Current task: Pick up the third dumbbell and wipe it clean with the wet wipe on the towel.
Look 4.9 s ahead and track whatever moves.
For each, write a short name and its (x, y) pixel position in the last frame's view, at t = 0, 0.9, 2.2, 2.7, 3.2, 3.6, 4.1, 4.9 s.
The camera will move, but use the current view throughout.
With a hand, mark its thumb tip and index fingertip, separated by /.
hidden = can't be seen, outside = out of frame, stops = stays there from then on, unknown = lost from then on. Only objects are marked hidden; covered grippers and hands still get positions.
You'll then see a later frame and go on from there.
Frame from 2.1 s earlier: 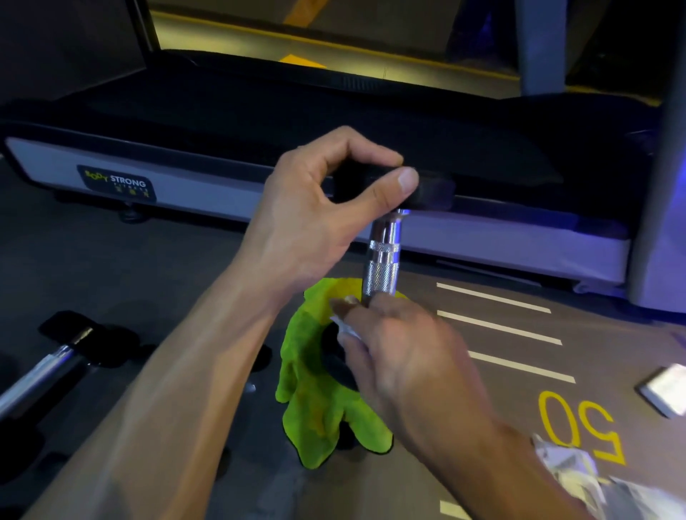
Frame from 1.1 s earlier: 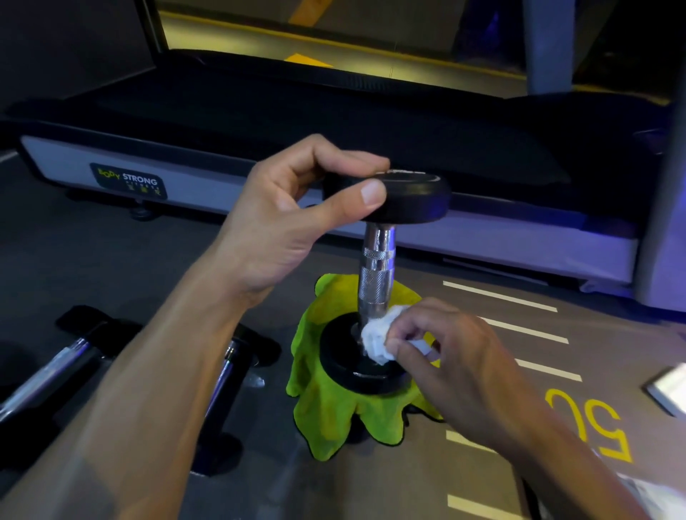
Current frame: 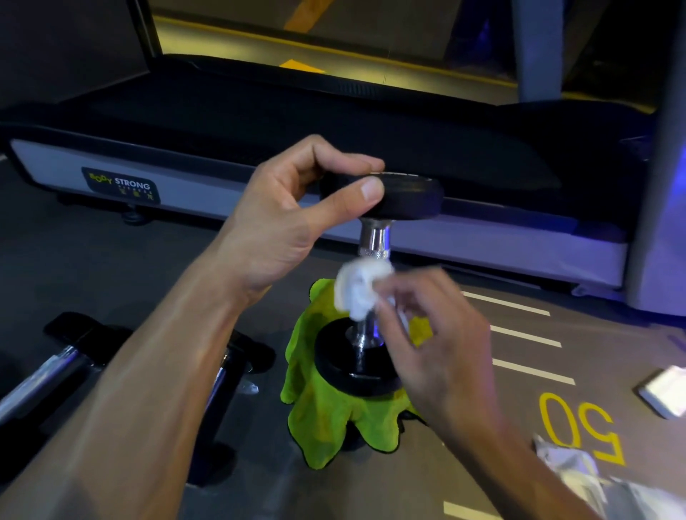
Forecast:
white wet wipe: (360, 285) (398, 346) (381, 235) (395, 243) (388, 241) (392, 252) (416, 277) (376, 246)
left hand: (372, 186)/(363, 176) (386, 180)/(372, 172) (406, 174)/(374, 168) (372, 148)/(358, 169) (387, 151)/(374, 170) (372, 150)/(358, 171) (382, 161)/(370, 174) (378, 159)/(368, 173)
right hand: (380, 305)/(380, 299) (379, 346)/(375, 351) (387, 250)/(383, 242) (391, 224)/(393, 223) (399, 222)/(398, 217) (374, 262)/(382, 241) (399, 222)/(442, 273) (385, 238)/(396, 219)

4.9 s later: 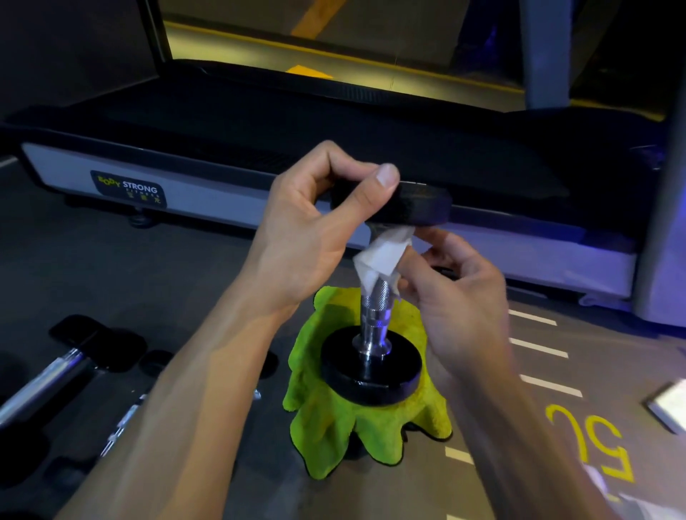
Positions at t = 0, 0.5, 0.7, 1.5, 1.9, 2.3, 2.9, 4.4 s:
small dumbbell with knurled chrome handle: (378, 287) (369, 288) (379, 292) (383, 291) (392, 286) (390, 296) (398, 296) (405, 293)
white wet wipe: (383, 257) (387, 241) (415, 250) (374, 269) (393, 278) (391, 281) (403, 299) (391, 340)
left hand: (387, 172)/(376, 186) (390, 175)/(377, 185) (393, 185)/(378, 192) (401, 189)/(382, 196) (437, 197)/(413, 202) (450, 201)/(427, 201) (437, 196)/(414, 200) (453, 195)/(429, 195)
right hand: (392, 250)/(403, 231) (391, 244)/(377, 235) (396, 218)/(365, 241) (378, 247)/(359, 257) (374, 298)/(389, 242) (404, 247)/(383, 245) (378, 295)/(391, 281) (406, 253)/(383, 290)

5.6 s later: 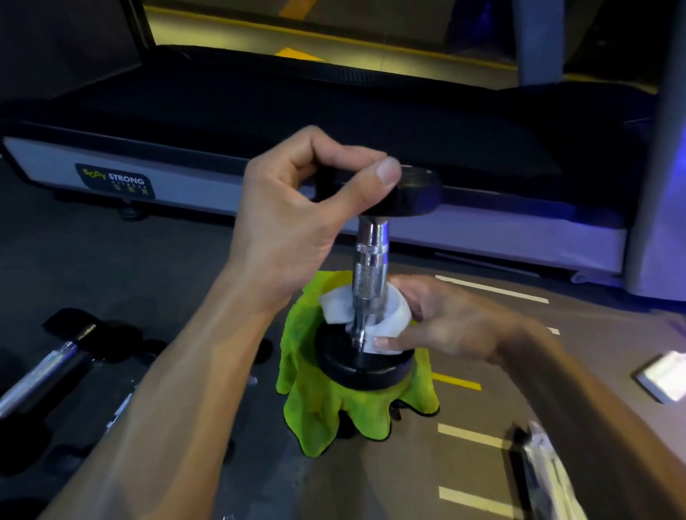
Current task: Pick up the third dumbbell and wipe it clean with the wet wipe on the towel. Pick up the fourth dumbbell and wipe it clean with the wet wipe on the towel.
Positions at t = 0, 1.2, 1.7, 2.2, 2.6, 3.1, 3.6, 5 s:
small dumbbell with knurled chrome handle: (370, 274) (348, 279) (354, 271) (326, 271) (329, 268) (188, 432) outside outside
white wet wipe: (382, 315) (340, 311) (352, 273) (347, 235) (333, 291) (198, 464) outside outside
left hand: (390, 170)/(366, 171) (364, 173)/(343, 175) (370, 159)/(349, 165) (334, 163)/(320, 168) (310, 210)/(283, 156) (209, 380)/(220, 382) outside outside
right hand: (373, 351)/(355, 317) (349, 244)/(334, 322) (387, 263)/(364, 225) (360, 218)/(325, 217) (335, 266)/(317, 261) (203, 412)/(188, 376) outside outside

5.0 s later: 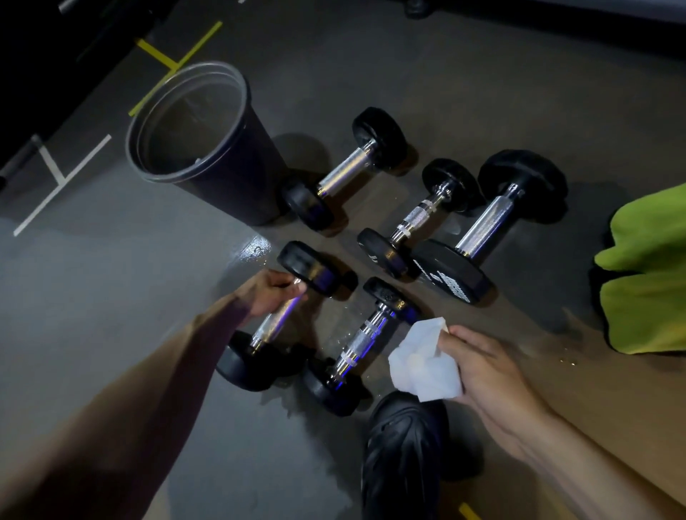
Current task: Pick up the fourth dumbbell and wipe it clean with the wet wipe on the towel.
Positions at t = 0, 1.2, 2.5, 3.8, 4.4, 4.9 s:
white wet wipe: (424, 362) hidden hidden outside hidden outside

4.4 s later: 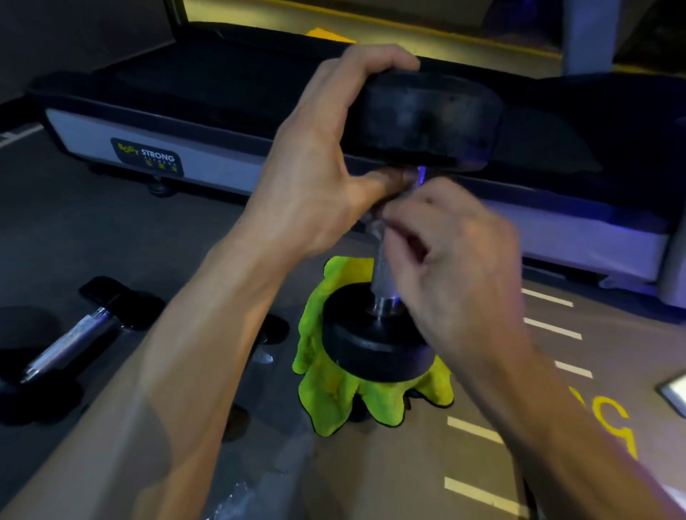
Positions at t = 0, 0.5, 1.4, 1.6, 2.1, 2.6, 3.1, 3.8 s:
large black dumbbell with thick steel handle: (392, 234) (397, 234) (394, 231) (390, 231) (393, 224) (392, 228) (389, 222) (388, 215)
white wet wipe: (374, 224) (365, 310) (365, 284) (371, 210) (369, 245) (397, 178) (401, 218) (393, 248)
left hand: (416, 180)/(401, 77) (411, 181)/(401, 83) (417, 162)/(401, 76) (389, 85)/(405, 65) (391, 85)/(405, 69) (393, 81)/(408, 64) (390, 82)/(400, 66) (404, 95)/(394, 66)
right hand: (391, 229)/(381, 225) (400, 305)/(381, 322) (376, 286)/(366, 277) (395, 225)/(385, 214) (390, 259)/(379, 235) (390, 254)/(388, 188) (383, 298)/(376, 230) (371, 296)/(367, 252)

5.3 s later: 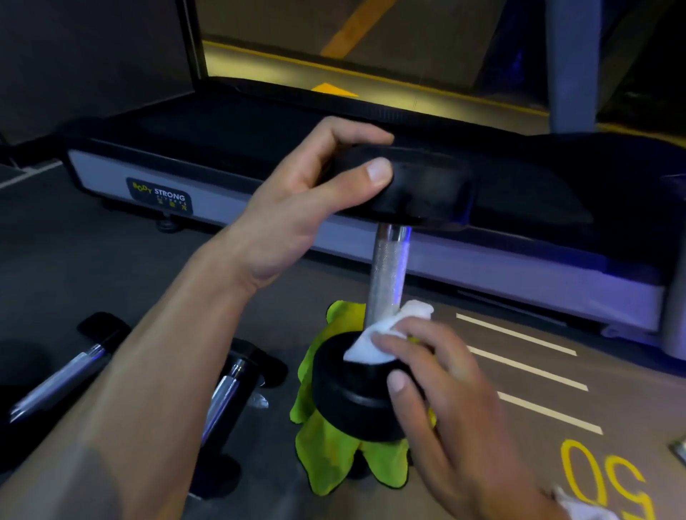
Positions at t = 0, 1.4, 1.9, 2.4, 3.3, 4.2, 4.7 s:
large black dumbbell with thick steel handle: (387, 281) (390, 295) (391, 292) (390, 291) (388, 290) (389, 289) (382, 284)
white wet wipe: (386, 333) (395, 366) (379, 301) (370, 368) (402, 311) (374, 257) (406, 236)
left hand: (382, 171)/(387, 148) (435, 205)/(395, 157) (434, 200)/(397, 154) (428, 202)/(394, 155) (428, 201)/(395, 154) (424, 193)/(395, 148) (402, 180)/(380, 146)
right hand: (398, 366)/(376, 330) (426, 348)/(397, 378) (394, 315)/(384, 301) (381, 385)/(377, 392) (395, 306)/(388, 304) (388, 294)/(383, 238) (399, 308)/(407, 239)

